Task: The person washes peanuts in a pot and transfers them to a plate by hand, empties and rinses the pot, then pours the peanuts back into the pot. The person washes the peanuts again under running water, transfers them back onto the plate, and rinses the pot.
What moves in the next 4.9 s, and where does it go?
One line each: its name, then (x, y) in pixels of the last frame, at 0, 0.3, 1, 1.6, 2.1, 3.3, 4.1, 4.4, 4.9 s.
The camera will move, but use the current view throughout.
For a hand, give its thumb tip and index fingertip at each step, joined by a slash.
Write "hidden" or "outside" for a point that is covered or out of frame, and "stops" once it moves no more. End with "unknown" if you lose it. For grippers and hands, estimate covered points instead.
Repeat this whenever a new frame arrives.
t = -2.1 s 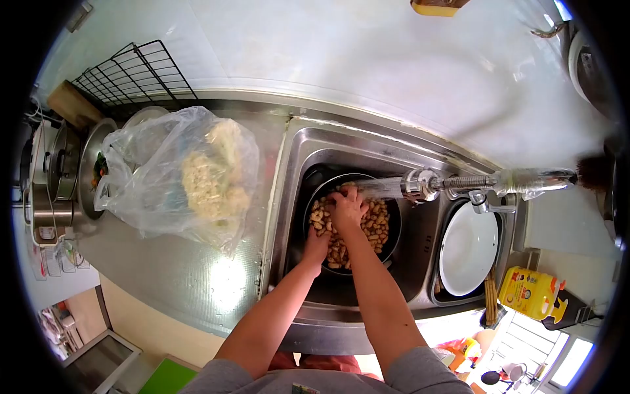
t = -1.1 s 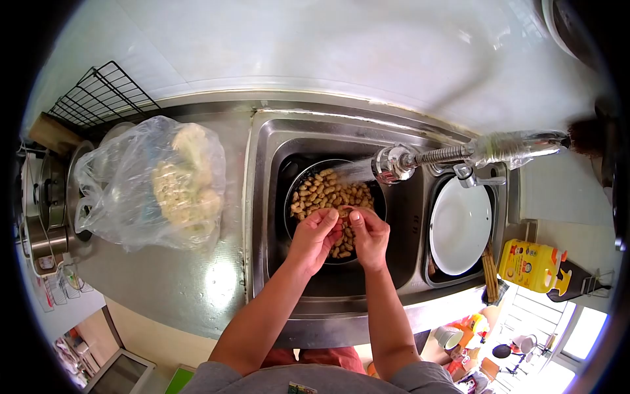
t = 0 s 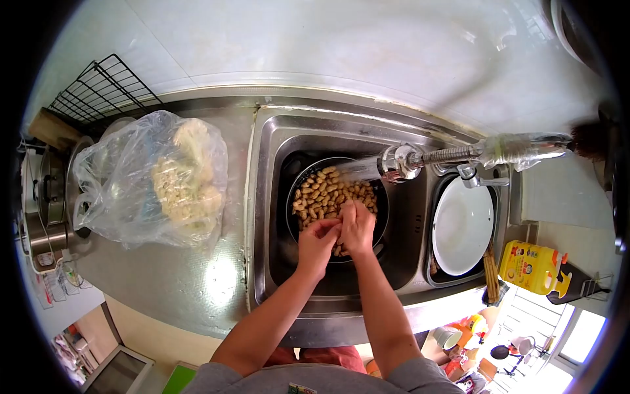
left hand: (338, 226)/(338, 222) (310, 220)/(303, 213) (295, 212)/(301, 213) (300, 212)/(304, 212) (302, 212)/(305, 213) (317, 206)/(321, 208) (328, 218)/(323, 190) (321, 235)/(324, 201) (319, 223)/(322, 195)
right hand: (347, 202)/(345, 206) (336, 194)/(347, 180) (321, 208)/(317, 187) (315, 231)/(317, 206) (317, 240)/(309, 214) (351, 213)/(356, 197) (331, 219)/(331, 196) (330, 241)/(327, 211) (340, 226)/(336, 198)

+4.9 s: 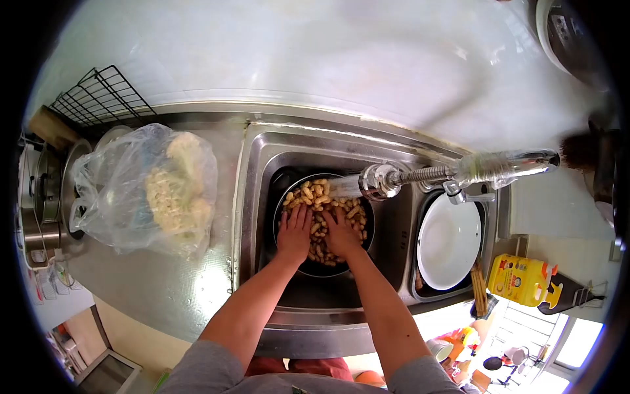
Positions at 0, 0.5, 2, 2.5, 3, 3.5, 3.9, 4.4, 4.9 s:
left hand: (306, 237)/(309, 211) (315, 236)/(314, 214) (323, 244)/(324, 238) (322, 258)/(322, 252) (318, 250)/(317, 243) (306, 225)/(294, 212) (305, 222)/(301, 214) (314, 206)/(304, 203) (320, 229)/(313, 202)
right hand: (326, 240)/(324, 213) (331, 237)/(325, 221) (459, 221)/(482, 216) (470, 200)/(498, 200) (461, 212)/(492, 201) (333, 223)/(352, 201) (330, 232)/(336, 203) (318, 229)/(325, 206) (334, 223)/(344, 203)

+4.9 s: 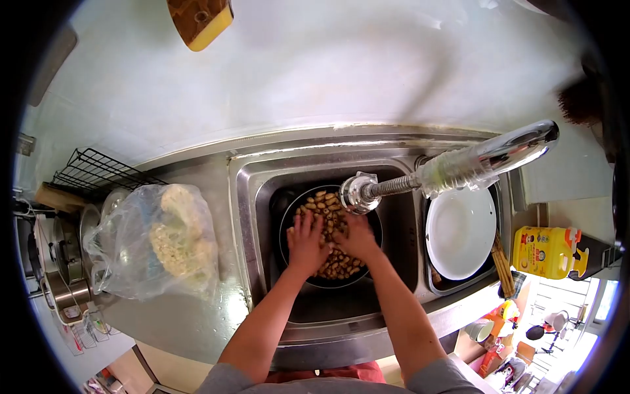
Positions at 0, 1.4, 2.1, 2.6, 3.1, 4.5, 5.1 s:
handful of peanuts: hidden hidden (326, 244) (329, 252) (337, 262) (425, 263) (449, 236)
left hand: (325, 242)/(313, 217) (326, 247)/(315, 225) (308, 230)/(313, 226) (303, 241)/(315, 234) unknown
right hand: (339, 233)/(345, 211) (341, 246)/(333, 227) (342, 225)/(336, 226) (355, 244)/(343, 237) (375, 266)/(362, 256) (462, 273)/(453, 256) (481, 241)/(475, 232)

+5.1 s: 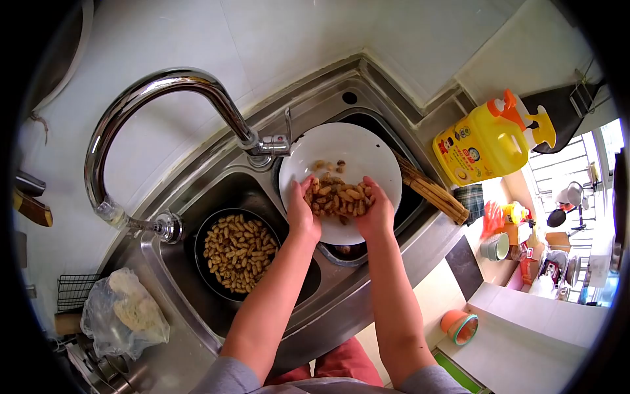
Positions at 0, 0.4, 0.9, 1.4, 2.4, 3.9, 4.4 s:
left hand: (293, 181)/(313, 174) (288, 175)/(299, 170) (235, 252)/(235, 241) (232, 260)/(213, 244) (231, 269)/(218, 250) (246, 282)/(234, 257) (238, 278)/(229, 264)
right hand: (375, 184)/(364, 178) (387, 187)/(376, 178) (330, 216)/(327, 207) (238, 253)/(232, 230) (252, 267)/(243, 257) (261, 272)/(242, 260) (256, 262)/(244, 252)

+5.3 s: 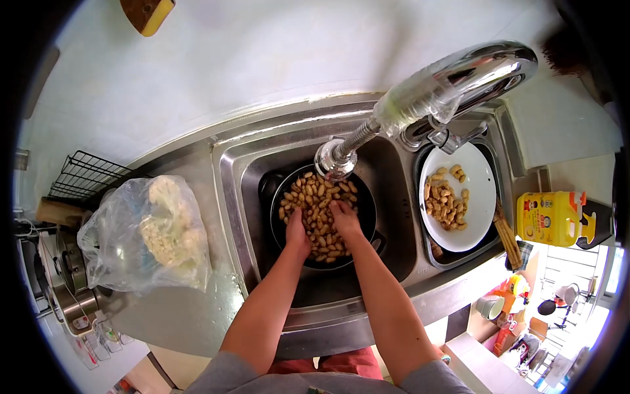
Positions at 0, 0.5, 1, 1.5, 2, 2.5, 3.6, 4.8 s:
handful of peanuts: hidden (320, 228) (327, 228) (384, 229) (449, 206) stops
left hand: (297, 207)/(304, 207) (301, 212)/(310, 208) (314, 217)/(325, 214) (388, 218)/(399, 222) (451, 179)/(463, 181) (444, 164)/(457, 164) (312, 253)/(301, 219) (299, 207)/(302, 202)
right hand: (331, 204)/(337, 200) (335, 204)/(323, 208) (347, 216)/(332, 213) (421, 226)/(406, 213) (487, 211)/(480, 198) (500, 218)/(487, 200) (337, 239)/(324, 215) (332, 204)/(333, 201)

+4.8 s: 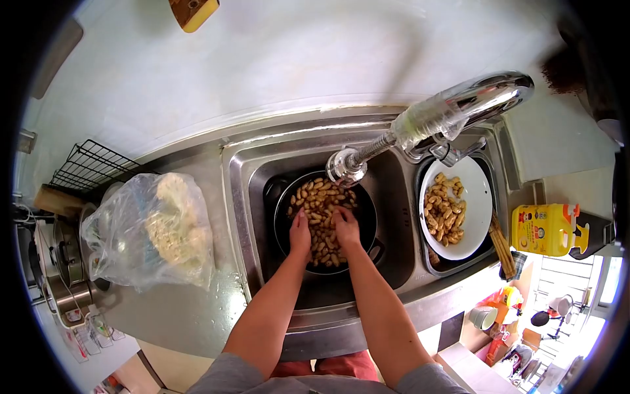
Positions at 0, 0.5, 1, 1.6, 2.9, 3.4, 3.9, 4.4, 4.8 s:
pile of peanuts in shells: (322, 217) (331, 214) (331, 214) (331, 214) (331, 214) (331, 214) (325, 213) (322, 223) (324, 237)
handful of peanuts: hidden (320, 233) (329, 237) (382, 224) (447, 206) stops
left hand: (302, 212)/(305, 208) (299, 217)/(314, 213) (314, 223)/(327, 216) (384, 205)/(395, 201) (369, 211)/(376, 210) (299, 217)/(297, 211) (314, 235)/(306, 214) (308, 217)/(305, 200) (314, 216)/(310, 208)
right hand: (334, 211)/(335, 208) (337, 212)/(327, 211) (354, 223)/(344, 219) (428, 216)/(416, 209) (442, 238)/(441, 219) (376, 238)/(373, 224) (322, 248)/(315, 224) (331, 226)/(325, 211) (333, 211)/(335, 201)

